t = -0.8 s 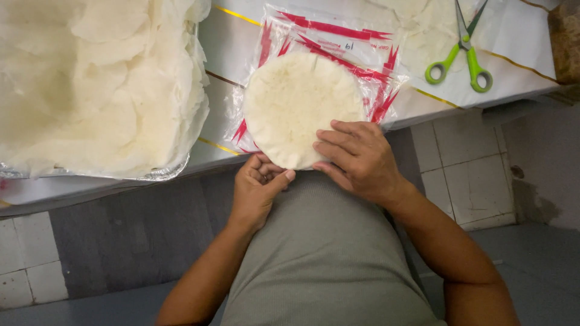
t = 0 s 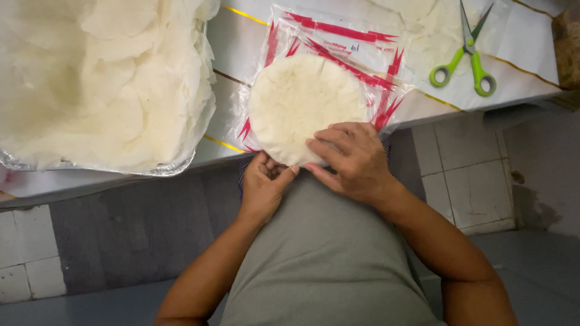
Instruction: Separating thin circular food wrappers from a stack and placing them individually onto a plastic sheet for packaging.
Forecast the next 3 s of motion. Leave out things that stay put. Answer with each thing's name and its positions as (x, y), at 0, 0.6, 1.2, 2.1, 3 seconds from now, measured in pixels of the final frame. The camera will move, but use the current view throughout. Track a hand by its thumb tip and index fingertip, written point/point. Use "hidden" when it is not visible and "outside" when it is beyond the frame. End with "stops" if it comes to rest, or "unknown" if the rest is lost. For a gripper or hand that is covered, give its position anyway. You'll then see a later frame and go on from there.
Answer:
left hand: (300, 165)/(287, 150) (299, 172)/(286, 151) (293, 172)/(276, 156) (296, 160)/(278, 151) (294, 161)/(270, 141)
right hand: (308, 164)/(308, 144) (323, 172)/(318, 154) (309, 161)/(308, 156) (314, 153)/(313, 152) (313, 149)/(316, 148)

